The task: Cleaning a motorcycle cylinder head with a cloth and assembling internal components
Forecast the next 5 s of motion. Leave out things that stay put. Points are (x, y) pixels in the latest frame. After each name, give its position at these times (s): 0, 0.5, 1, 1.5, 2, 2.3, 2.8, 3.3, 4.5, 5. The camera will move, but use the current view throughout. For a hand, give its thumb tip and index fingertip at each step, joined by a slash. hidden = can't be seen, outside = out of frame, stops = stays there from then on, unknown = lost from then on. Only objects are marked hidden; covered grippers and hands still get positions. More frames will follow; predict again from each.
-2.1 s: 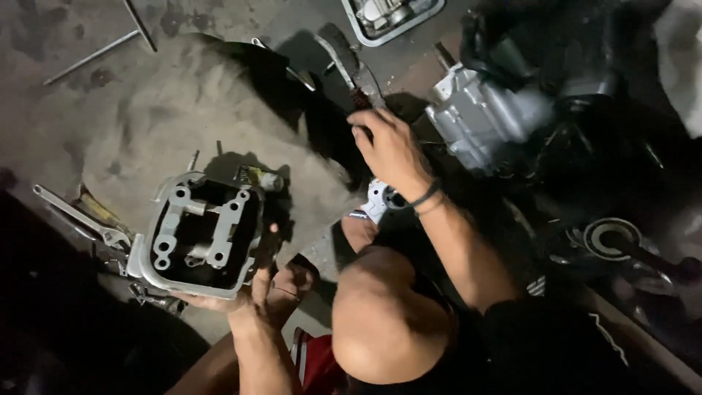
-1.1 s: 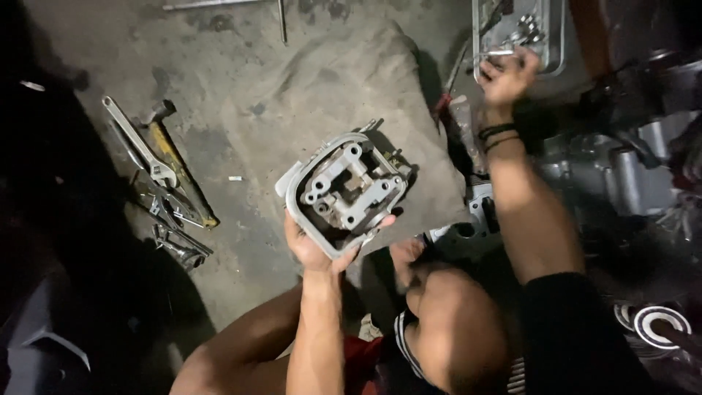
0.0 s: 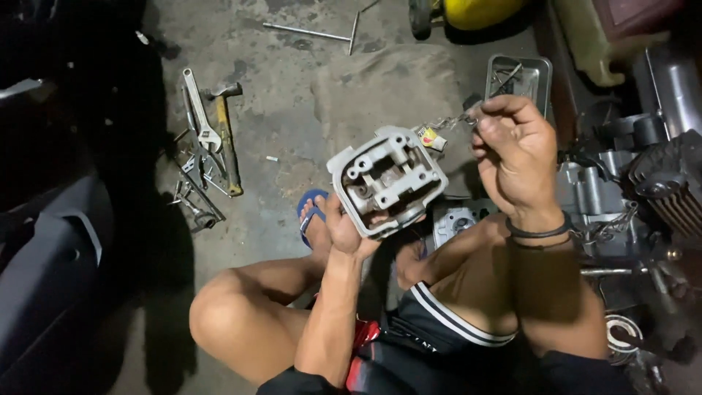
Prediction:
aluminum cylinder head: (387, 181) (419, 186) (436, 229) (420, 80) (392, 67) (398, 103) (399, 122) (388, 120) stops
white cleaning cloth: (445, 124) (445, 124) (445, 124) (445, 124) (432, 160) (490, 74) (476, 67) stops
slim metal engine valves: (473, 118) (519, 130) (548, 142) (562, 100) (447, 151) (524, 91) (501, 106) (429, 102) (417, 109) (413, 104)
left hand: (331, 186)/(371, 170) (366, 204)/(387, 181) (373, 244)/(393, 220) (362, 72)/(393, 52) (354, 49)/(359, 54) (369, 81)/(369, 71) (380, 93)/(370, 85) (360, 74)/(357, 85) (387, 90)/(379, 92) (386, 86)/(376, 88)
right hand: (484, 119)/(492, 104) (517, 134)/(534, 120) (536, 147)/(538, 127) (549, 105)/(554, 85) (456, 160)/(459, 151) (515, 106)/(517, 93) (497, 116)/(495, 101) (435, 110)/(439, 109) (426, 116)/(429, 117) (425, 112)/(427, 115)

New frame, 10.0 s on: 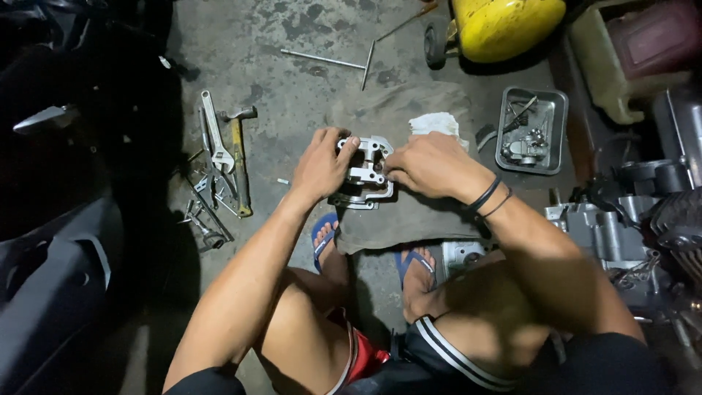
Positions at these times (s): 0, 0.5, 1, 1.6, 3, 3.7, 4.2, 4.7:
right hand: (396, 170)/(401, 170) (393, 167)/(399, 169) (399, 163)/(405, 161) (385, 159)/(385, 152) (387, 159)/(386, 155) (389, 157)/(391, 157) (389, 159)/(389, 158) (391, 162)/(392, 162)

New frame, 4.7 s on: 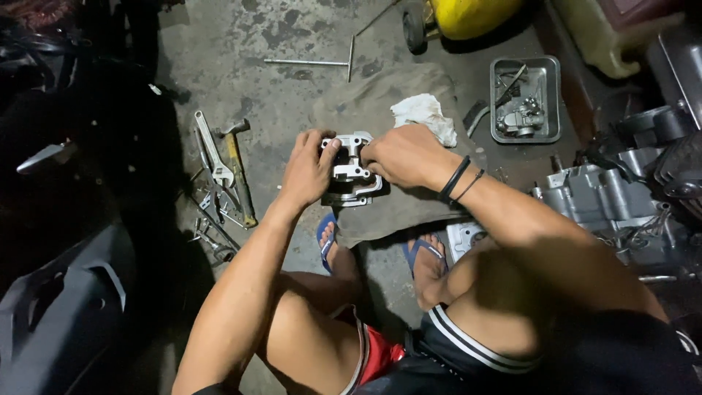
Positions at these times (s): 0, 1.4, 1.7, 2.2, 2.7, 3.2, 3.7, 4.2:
slim metal engine valves: hidden hidden hidden (363, 187) (356, 198) (421, 117) (370, 158) (369, 160)
left hand: (337, 140)/(333, 136) (358, 145)/(343, 139) (356, 147)/(344, 139) (382, 162)/(384, 144) (387, 172)/(391, 156) (363, 149)/(357, 126) (348, 190)/(339, 141) (347, 188)/(339, 145)
right hand: (376, 162)/(377, 162) (386, 153)/(395, 153) (387, 157)/(396, 153) (357, 201)/(357, 181) (348, 219)/(343, 184) (410, 142)/(409, 113) (376, 158)/(384, 155) (368, 158)/(379, 155)

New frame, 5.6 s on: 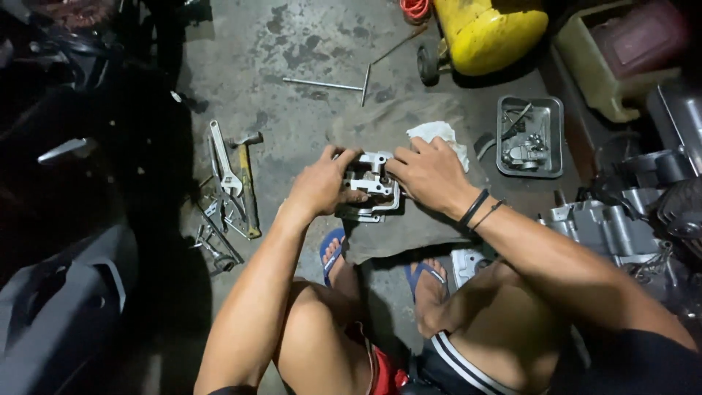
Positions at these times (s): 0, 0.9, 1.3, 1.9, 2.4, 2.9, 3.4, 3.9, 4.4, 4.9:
slim metal engine valves: (387, 171) (391, 167) (390, 167) (387, 173) (388, 168) (395, 173) (386, 172) (405, 212) (404, 203) (428, 162)
right hand: (390, 169)/(397, 167) (398, 171)/(397, 168) (397, 166)/(411, 170) (389, 172)/(403, 175) (390, 170)/(412, 176) (404, 182)/(406, 174) (397, 179)/(395, 174) (402, 185)/(392, 180) (404, 214)/(425, 214) (425, 184)/(436, 173)

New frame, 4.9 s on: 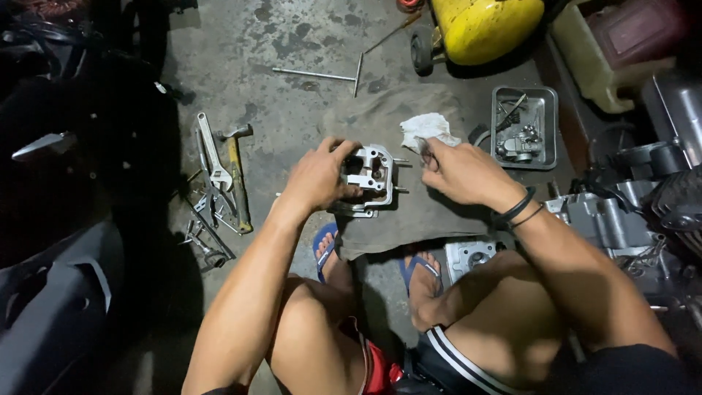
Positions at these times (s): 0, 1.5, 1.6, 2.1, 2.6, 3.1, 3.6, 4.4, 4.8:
aluminum cylinder head: (362, 179) (376, 197) (378, 196) (383, 199) stops
slim metal engine valves: (426, 153) (406, 188) (404, 187) (409, 191) (411, 196) (412, 193) (407, 190) (411, 195) (403, 191)
left hand: (359, 195)/(358, 148) (361, 199)/(385, 160) (362, 201)/(385, 161) (367, 202)/(391, 164) stops
right hand: (422, 175)/(433, 164) (421, 186)/(415, 186) (424, 182)/(419, 183) (431, 185)/(429, 191) (424, 192)/(442, 201) (424, 199)/(429, 196) (438, 192)/(420, 188) (426, 197)/(428, 194) (422, 201)/(422, 197)

